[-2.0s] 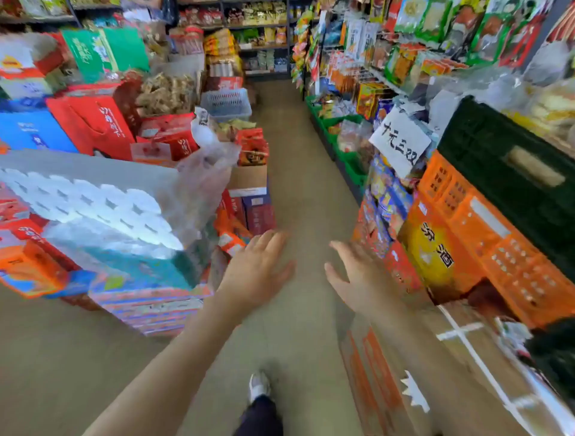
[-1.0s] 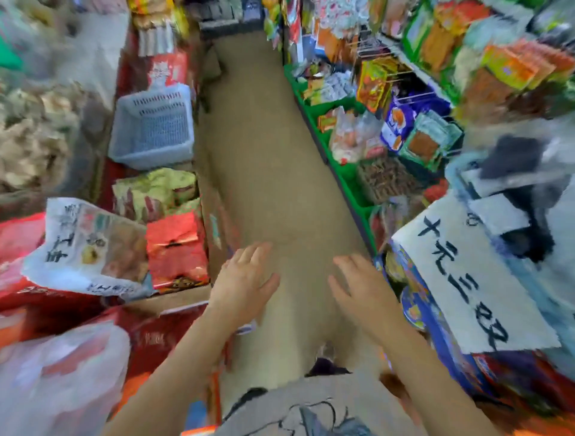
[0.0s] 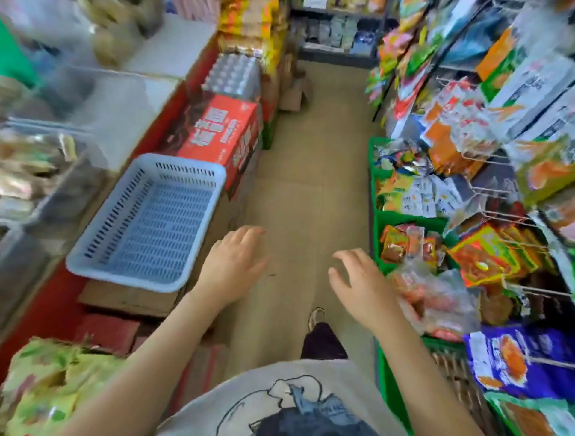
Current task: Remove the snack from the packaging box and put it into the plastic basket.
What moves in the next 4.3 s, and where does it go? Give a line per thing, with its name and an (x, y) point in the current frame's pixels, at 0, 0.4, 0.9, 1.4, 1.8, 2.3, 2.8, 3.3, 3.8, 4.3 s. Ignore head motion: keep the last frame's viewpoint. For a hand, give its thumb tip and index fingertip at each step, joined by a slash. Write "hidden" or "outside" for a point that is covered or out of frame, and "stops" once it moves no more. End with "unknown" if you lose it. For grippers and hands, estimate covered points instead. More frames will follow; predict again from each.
clear-wrapped cracker pack: hidden (74, 145) (74, 145) (74, 145) (75, 150) (70, 120) (70, 122) (92, 106) (116, 86) (117, 77)
clear-wrapped cracker pack: hidden hidden hidden (45, 172) (45, 172) (40, 173) (53, 154) (83, 139) (110, 124) (109, 110)
left hand: (267, 255)/(260, 231) (201, 188)/(183, 177) (59, 221)/(30, 224) (45, 174)/(9, 177) (35, 147)/(29, 174) (41, 149)/(31, 173) (48, 138)/(34, 147) (48, 114)/(54, 116) (87, 93)/(85, 98) (91, 78)/(82, 88)
right hand: (332, 271)/(335, 259) (251, 176)/(247, 170) (114, 176)/(109, 174) (66, 140)/(55, 137) (83, 143)/(71, 143) (78, 121)/(72, 114) (57, 118)/(56, 119) (51, 102)/(65, 113) (80, 90)/(85, 86) (80, 76)/(87, 74)

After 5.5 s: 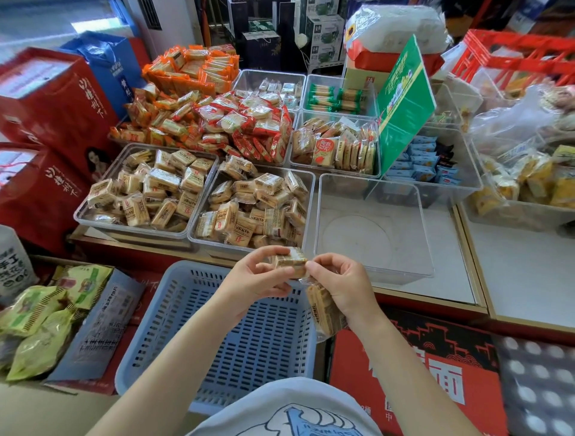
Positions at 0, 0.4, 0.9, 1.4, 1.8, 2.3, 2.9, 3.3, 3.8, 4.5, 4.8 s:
clear-wrapped cracker pack: (324, 310) (324, 308) (325, 301) (322, 301) (323, 294) (300, 278) (300, 284) (279, 253) (280, 252) (291, 242) (335, 242)
clear-wrapped cracker pack: (287, 263) (291, 261) (294, 262) (293, 287) (298, 276) (276, 259) (286, 271) (276, 272) (279, 274) (289, 262) (314, 242)
left hand: (294, 273)/(291, 252) (292, 265)/(288, 246) (295, 258)/(295, 258) (290, 260)/(289, 260) (327, 296)/(306, 256) (306, 274)/(286, 249) (312, 287)/(297, 264) (281, 247)/(286, 262) (283, 246)/(293, 262) (295, 236)/(295, 244) (329, 228)/(320, 230)
right hand: (306, 263)/(307, 267) (307, 260)/(310, 258) (311, 257)/(316, 261) (307, 253)/(313, 256) (325, 243)/(327, 245) (312, 247)/(311, 251) (314, 240)/(316, 249) (294, 257)/(298, 276) (303, 251)/(301, 266) (312, 257)/(317, 266) (327, 229)/(318, 239)

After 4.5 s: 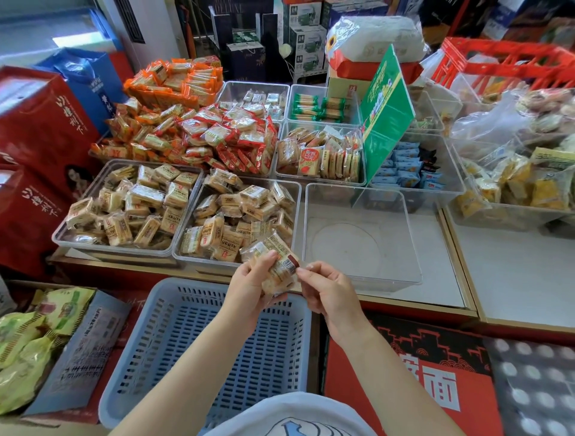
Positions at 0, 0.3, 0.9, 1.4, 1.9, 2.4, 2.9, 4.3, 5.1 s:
clear-wrapped cracker pack: (274, 258) (318, 257) (335, 242) (334, 251) stops
clear-wrapped cracker pack: (274, 278) (299, 256) (326, 247) (312, 245) stops
clear-wrapped cracker pack: hidden hidden (287, 216) (287, 216) (279, 226) (280, 223) (284, 270) (303, 323) (307, 318)
clear-wrapped cracker pack: hidden hidden (260, 231) (260, 231) (260, 232) (260, 234) (267, 270) (259, 308) (270, 307)
left hand: (279, 252)/(281, 259) (313, 242)/(306, 243) (312, 259)/(298, 231) (287, 249)/(278, 226) (273, 231)/(247, 225) (262, 235)/(266, 231) (288, 282)/(276, 262) (271, 271)/(271, 275) (259, 264)/(277, 272)
right hand: (297, 271)/(301, 281) (311, 244)/(303, 253) (321, 236)/(333, 244) (314, 224)/(315, 224) (276, 224)/(277, 212) (279, 218)/(282, 220) (285, 249)/(293, 257) (275, 270)/(281, 272) (289, 267)/(292, 274)

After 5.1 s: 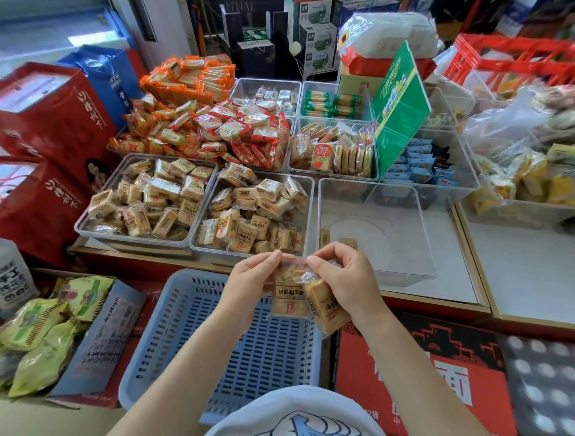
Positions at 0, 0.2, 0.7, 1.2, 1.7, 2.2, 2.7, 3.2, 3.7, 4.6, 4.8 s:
clear-wrapped cracker pack: (326, 305) (328, 304) (325, 317) (321, 313) (320, 317) (330, 310) (328, 296) (293, 280) (298, 271) (351, 239) (340, 238)
clear-wrapped cracker pack: (290, 293) (295, 292) (276, 253) (283, 256) (288, 252) (294, 264) (298, 289) (293, 261) (304, 248) (354, 228) (338, 229)
left hand: (278, 252)/(296, 261) (281, 249)/(299, 262) (279, 258)/(276, 251) (295, 269)/(291, 259) (292, 270)/(264, 250) (296, 281)/(296, 251) (314, 271)/(306, 260) (291, 259)/(278, 257) (294, 242)/(284, 249) (334, 231)/(320, 211) (330, 234)/(319, 211)
right hand: (308, 256)/(311, 262) (314, 255)/(316, 262) (302, 266)/(304, 267) (306, 258)/(304, 273) (306, 267)/(304, 276) (312, 261)/(313, 276) (329, 231)/(323, 254) (306, 258)/(309, 258) (322, 254)/(325, 259) (350, 226)/(349, 229) (340, 230)/(348, 232)

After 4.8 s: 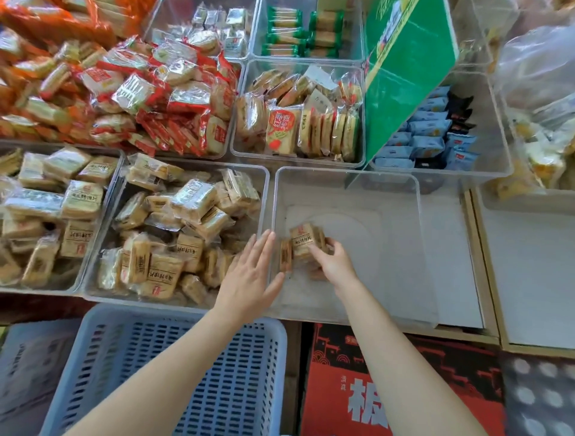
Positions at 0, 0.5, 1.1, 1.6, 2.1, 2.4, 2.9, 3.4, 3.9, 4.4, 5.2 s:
clear-wrapped cracker pack: (193, 200) (193, 200) (188, 191) (196, 221) (156, 309) (161, 357) (163, 392) (177, 382) (178, 384) (176, 384) (175, 360)
clear-wrapped cracker pack: (212, 223) (212, 223) (197, 219) (209, 247) (188, 345) (198, 402) (211, 403) outside outside outside outside
left hand: (283, 271)/(271, 229) (188, 256)/(165, 225) (156, 251)/(144, 238) (140, 249)/(142, 234) (139, 326)/(169, 307) (122, 383)/(175, 360) outside/(180, 387) (160, 424)/(147, 354) outside/(154, 371) outside/(144, 383) (143, 406)/(126, 382)
right hand: (307, 245)/(320, 240) (249, 226)/(252, 230) (173, 199)/(206, 195) (184, 238)/(200, 219) (165, 323)/(173, 314) (175, 409)/(177, 377) (209, 416)/(197, 397) (165, 404)/(169, 400) (155, 429)/(150, 401) (176, 429)/outside (160, 400)/(147, 412)

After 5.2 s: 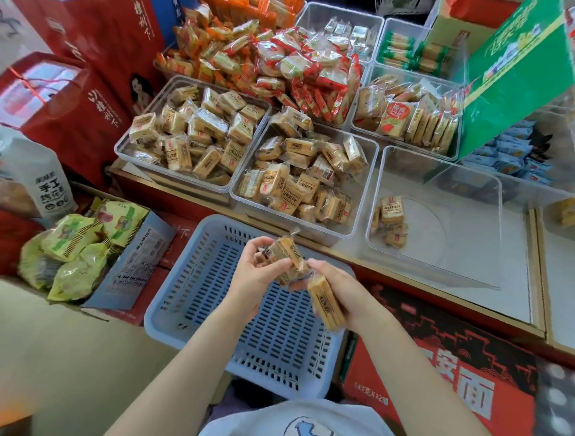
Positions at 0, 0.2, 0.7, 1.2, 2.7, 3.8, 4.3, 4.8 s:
clear-wrapped cracker pack: (287, 260) (279, 280) (272, 306) (275, 302) stops
clear-wrapped cracker pack: (325, 302) (300, 297) (286, 305) (301, 273) (439, 260) (402, 206) (387, 198) (401, 170)
left hand: (289, 264)/(278, 247) (274, 276)/(266, 269) (271, 284)/(267, 284) (303, 255)/(302, 244) (458, 263)/(446, 239) (385, 191)/(379, 181) (378, 211)/(374, 189) (339, 193)/(332, 170)
right hand: (309, 259)/(293, 267) (293, 269)/(287, 284) (287, 276)/(281, 294) (320, 251)/(320, 255) (456, 245)/(447, 257) (406, 204)/(408, 206) (391, 189)/(398, 200) (377, 177)/(372, 185)

